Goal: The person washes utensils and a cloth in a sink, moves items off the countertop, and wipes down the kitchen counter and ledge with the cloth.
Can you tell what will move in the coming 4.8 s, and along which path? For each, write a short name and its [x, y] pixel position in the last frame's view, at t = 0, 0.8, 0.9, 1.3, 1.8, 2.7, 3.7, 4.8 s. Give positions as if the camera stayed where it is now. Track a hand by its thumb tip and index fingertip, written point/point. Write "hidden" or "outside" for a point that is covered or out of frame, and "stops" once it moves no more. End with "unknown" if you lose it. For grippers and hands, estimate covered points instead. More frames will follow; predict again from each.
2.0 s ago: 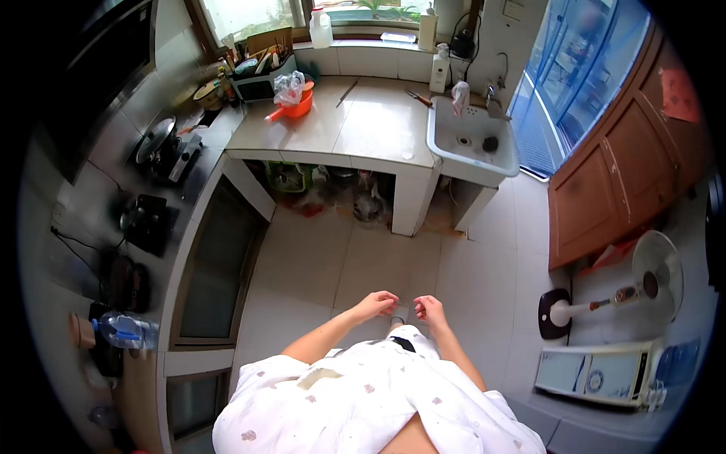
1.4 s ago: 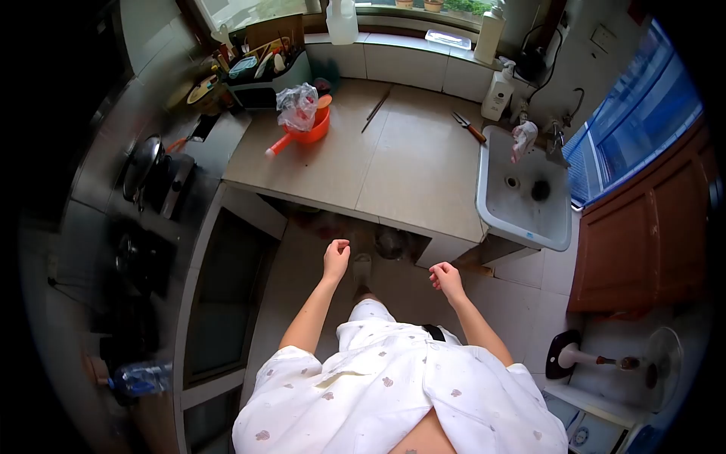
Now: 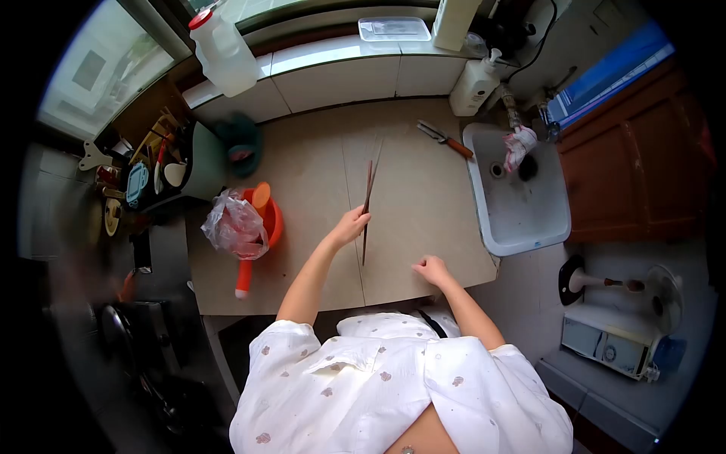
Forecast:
pair of dark chopsticks: [368, 209] [544, 228] [538, 225] [533, 197] [535, 169] [525, 159] [525, 153] [525, 147]
left hand: [366, 215]/[365, 221] [533, 246]/[532, 263] [531, 238]/[536, 249] [525, 212]/[526, 225] [531, 184]/[533, 197] [525, 180]/[523, 190] [519, 163]/[520, 171] [528, 151]/[523, 152]
right hand: [408, 269]/[417, 261] [545, 237]/[545, 223] [534, 243]/[533, 226] [562, 179]/[563, 169] [556, 135]/[554, 119] [524, 152]/[521, 159] [523, 141]/[522, 141] [526, 145]/[521, 134]

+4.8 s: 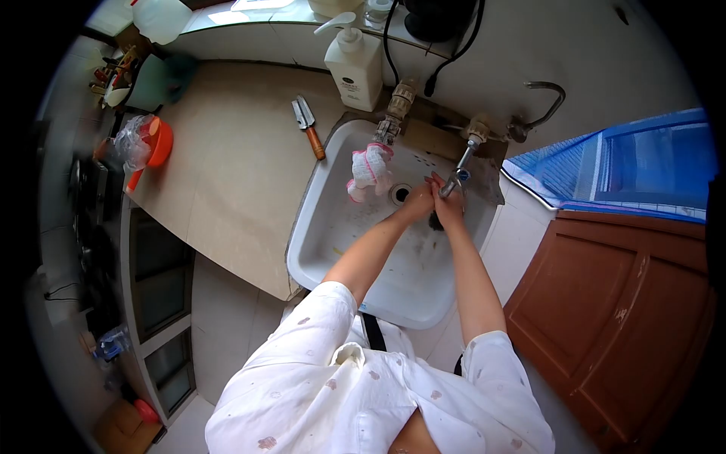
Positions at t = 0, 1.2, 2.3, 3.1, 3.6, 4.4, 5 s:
pair of dark chopsticks: [436, 188] [404, 224] [403, 223] [421, 207] [425, 223] [428, 248] [432, 269]
wooden-handled metal peeler: [309, 127] [309, 127] [309, 127] [309, 127] [309, 127] [381, 255] [428, 219]
left hand: [438, 195]/[436, 195] [404, 221]/[404, 232] [402, 219]/[410, 223] [417, 217]/[413, 220] [315, 168]/[310, 172] [376, 274]/[369, 265] [425, 237]/[418, 224]
right hand: [430, 186]/[438, 168] [433, 180]/[424, 178] [424, 185]/[422, 179] [441, 181]/[437, 176] [432, 169]/[423, 185] [454, 208]/[434, 218] [422, 219]/[423, 215]

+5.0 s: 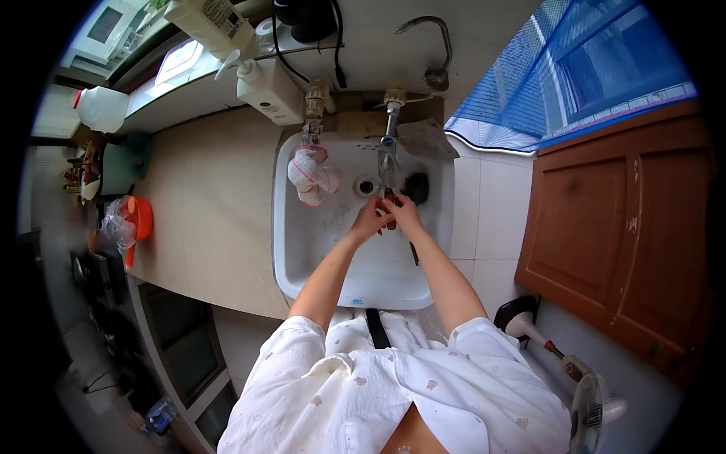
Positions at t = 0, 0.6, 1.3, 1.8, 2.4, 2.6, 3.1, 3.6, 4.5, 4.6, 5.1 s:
pair of dark chopsticks: [411, 244] [417, 249] [407, 235] [382, 198] [412, 202] [392, 222] [373, 221] [326, 302] [143, 171] [104, 185] [75, 168]
wooden-handled metal peeler: [388, 197] [395, 204] [369, 188] [361, 226] [327, 249] [321, 256] [314, 266] [231, 330] [103, 290] [93, 278] [69, 206]
chrome faucet handle: [388, 142] [388, 142] [388, 142] [388, 142] [394, 139] [392, 141] [407, 128] stops
left hand: [391, 215]/[380, 206] [385, 175]/[388, 174] [368, 186]/[375, 187] [362, 226]/[368, 228] [329, 266]/[326, 262] [319, 270]/[321, 265] [317, 283]/[319, 278] [230, 339]/[237, 330] [104, 292]/[103, 288] [94, 280]/[93, 276] [69, 210]/[69, 206]
right hand: [382, 199]/[383, 196] [386, 208]/[390, 206] [373, 191]/[372, 196] [368, 155]/[361, 166] [391, 147]/[392, 156] [374, 154]/[381, 159] [376, 192]/[388, 206] [325, 295]/[335, 296] [161, 186]/[154, 184] [103, 182]/[105, 184] [66, 159]/[74, 162]

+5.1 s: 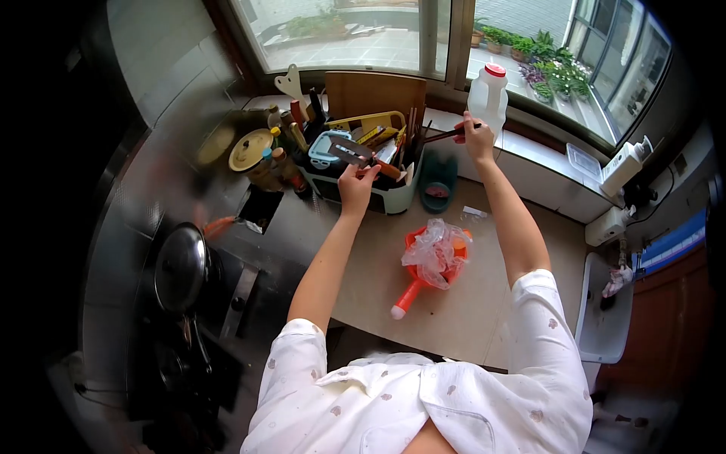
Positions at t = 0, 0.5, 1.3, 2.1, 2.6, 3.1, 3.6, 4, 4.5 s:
pair of dark chopsticks: [449, 133] [425, 128] [426, 124] [426, 124] hidden hidden hidden hidden hidden
wooden-handled metal peeler: [365, 159] [398, 140] [396, 144] [396, 145] hidden hidden hidden hidden hidden
orange ladle holding a plastic bag: [436, 257] [436, 257] [436, 256] [502, 245] [522, 217] [518, 207] stops
left hand: [375, 165]/[369, 157] [412, 149]/[401, 144] [410, 152]/[405, 150] [404, 155]/[403, 138] [363, 305]/[365, 300] [412, 345]/[415, 340] [482, 365]/[484, 360] [521, 365]/[521, 355] [523, 370]/[518, 358]
right hand: [467, 111]/[457, 125] [423, 119]/[428, 125] [472, 246]/[474, 246] [505, 267]/[499, 264] [524, 231]/[519, 231] [545, 277]/[540, 273] [588, 365]/[586, 361] [613, 306]/[612, 303] [618, 279]/[619, 281]

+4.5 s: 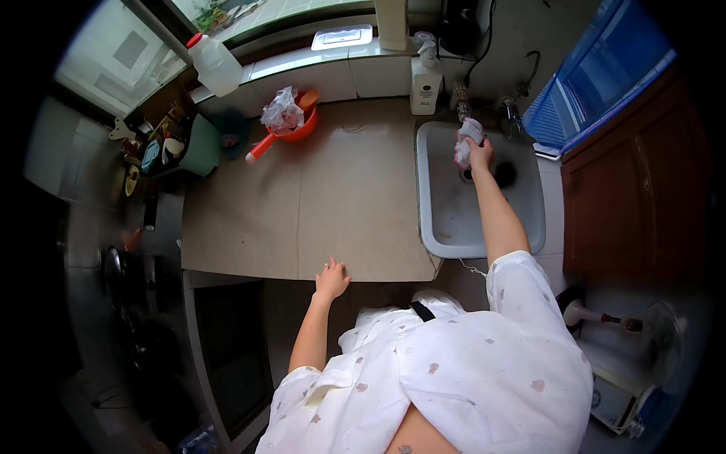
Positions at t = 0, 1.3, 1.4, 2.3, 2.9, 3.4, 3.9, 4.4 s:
white cloth with pink trim: [468, 141] [500, 161] [499, 163] [501, 151] [498, 156] [490, 185] [483, 185] [478, 187]
left hand: [347, 280]/[339, 267] [490, 143]/[491, 147] [497, 147]/[495, 151] [493, 136]/[493, 139] [482, 147]/[489, 144] [475, 174]/[482, 175] [472, 174]/[475, 182] [460, 171]/[459, 178]
right hand: [465, 138]/[474, 142] [520, 134]/[517, 115] [520, 132]/[517, 116] [499, 141]/[493, 147] [520, 131]/[515, 131] [486, 170]/[478, 177] [474, 175]/[469, 178] [471, 165]/[477, 175]

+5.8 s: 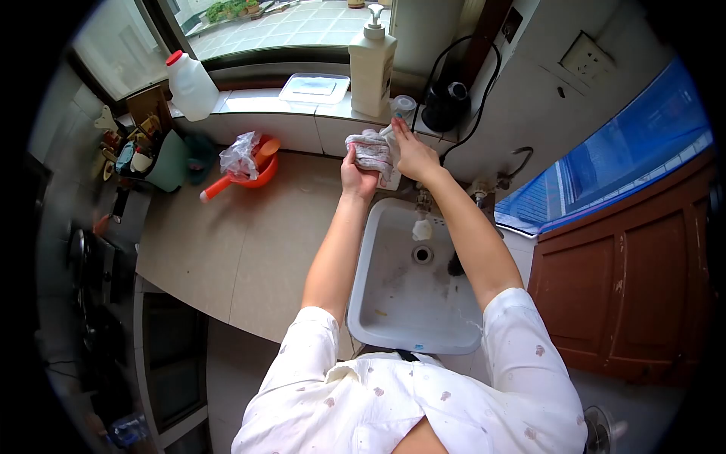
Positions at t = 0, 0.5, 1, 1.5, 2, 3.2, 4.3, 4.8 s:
white cloth with pink trim: [371, 153] [388, 275] [421, 271] [432, 283] [429, 285] [418, 288] [442, 284] [432, 286]
left hand: [346, 144]/[363, 133] [371, 258]/[381, 254] [409, 274]/[422, 269] [414, 275]/[434, 278] [423, 270]/[430, 275] [404, 272]/[408, 273] [433, 274]/[442, 277] [421, 264]/[429, 273]
right hand: [403, 159]/[392, 123] [404, 264]/[385, 260] [416, 279]/[422, 265] [449, 260]/[439, 261] [424, 284]/[428, 287] [426, 285]/[421, 283] [446, 268]/[443, 258] [424, 291]/[432, 291]

